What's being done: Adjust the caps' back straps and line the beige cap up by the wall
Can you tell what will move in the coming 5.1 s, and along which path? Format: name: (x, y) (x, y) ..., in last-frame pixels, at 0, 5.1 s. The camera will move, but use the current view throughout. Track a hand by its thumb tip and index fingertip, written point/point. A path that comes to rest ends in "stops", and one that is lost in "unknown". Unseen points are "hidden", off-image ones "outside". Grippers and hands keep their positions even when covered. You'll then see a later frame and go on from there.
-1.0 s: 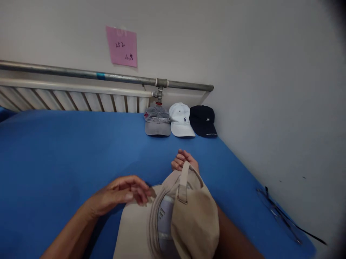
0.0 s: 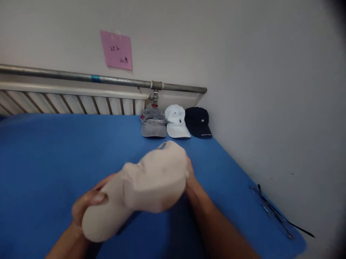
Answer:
beige baseball cap: (143, 189) (128, 169)
right hand: (178, 147)/(172, 150) (144, 168)/(142, 164)

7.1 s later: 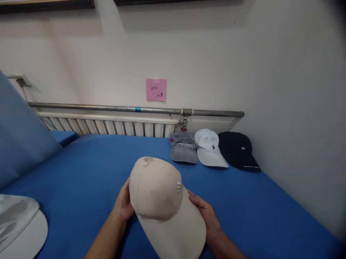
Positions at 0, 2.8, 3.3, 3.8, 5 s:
beige baseball cap: (165, 204) (150, 210) (165, 181) (161, 195) (153, 174)
right hand: (189, 198)/(182, 190) (182, 212)/(172, 197) (186, 199)/(182, 186) (199, 194)/(190, 185) (168, 206)/(163, 201)

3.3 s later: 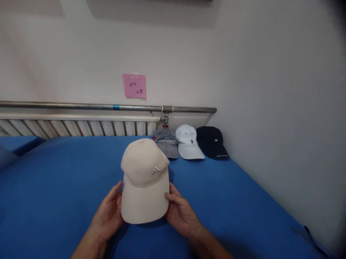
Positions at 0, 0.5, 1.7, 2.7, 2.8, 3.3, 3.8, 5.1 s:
beige baseball cap: (145, 179) (140, 194) (132, 174) (138, 141) (138, 141) (137, 145) (142, 142) (142, 142)
left hand: (126, 186)/(135, 183) (122, 196)/(127, 183) (114, 183)/(119, 179) (116, 182)/(123, 180) (116, 183)/(123, 180) (118, 183)/(125, 181) (116, 181)/(123, 180) outside
right hand: (165, 194)/(162, 181) (177, 187)/(169, 180) (146, 204)/(143, 200) (143, 149)/(145, 152) (144, 151)/(144, 153) (144, 153)/(141, 155) (146, 162)/(150, 162) (147, 213)/(142, 209)

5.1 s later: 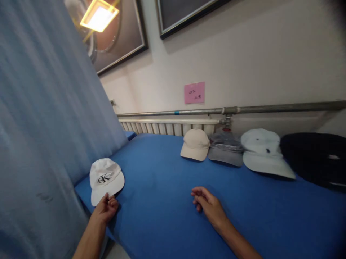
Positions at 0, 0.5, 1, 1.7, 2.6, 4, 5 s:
white CK logo cap: (106, 180) (190, 172) (232, 218) (260, 237) (297, 236) (219, 217) (229, 215)
left hand: (111, 194)/(106, 198) (176, 198)/(173, 198) (206, 176)/(200, 166) (232, 225)/(229, 211) (265, 190)/(250, 192) (219, 205)/(218, 200) (210, 195)/(211, 197)
right hand: (196, 196)/(192, 192) (260, 213)/(244, 191) (303, 253)/(287, 228) outside outside/(337, 249) (207, 188)/(206, 193) (223, 201)/(227, 207)

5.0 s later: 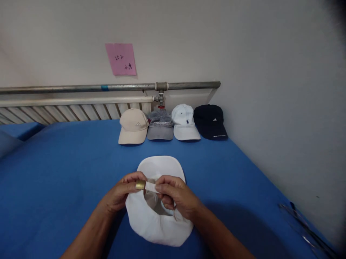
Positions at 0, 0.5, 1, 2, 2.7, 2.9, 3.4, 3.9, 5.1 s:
white CK logo cap: (158, 203) (158, 204) (159, 204) (159, 208) (156, 211) (159, 208) (155, 209) (156, 211) (153, 214)
left hand: (141, 187)/(144, 186) (142, 189)/(146, 187) (145, 189)/(146, 190) (148, 198)/(148, 193) (145, 184)/(150, 184) (137, 176)/(145, 178) (140, 181)/(141, 190) (144, 198)/(136, 201) (148, 219)/(151, 205)
right hand: (155, 187)/(159, 189) (154, 188)/(158, 189) (158, 187)/(155, 185) (161, 197)/(158, 188) (153, 206)/(145, 197) (161, 195)/(159, 192) (158, 199)/(152, 195) (153, 204)/(151, 196) (153, 213)/(154, 214)

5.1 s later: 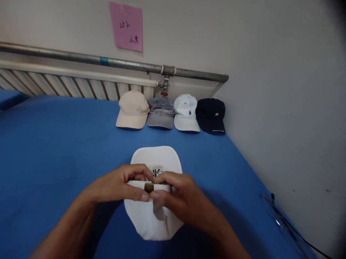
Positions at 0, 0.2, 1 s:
left hand: (150, 198)/(151, 186) (149, 195)/(149, 195) (145, 197)/(147, 200)
right hand: (155, 193)/(155, 195) (171, 193)/(166, 188) (175, 185)/(174, 185)

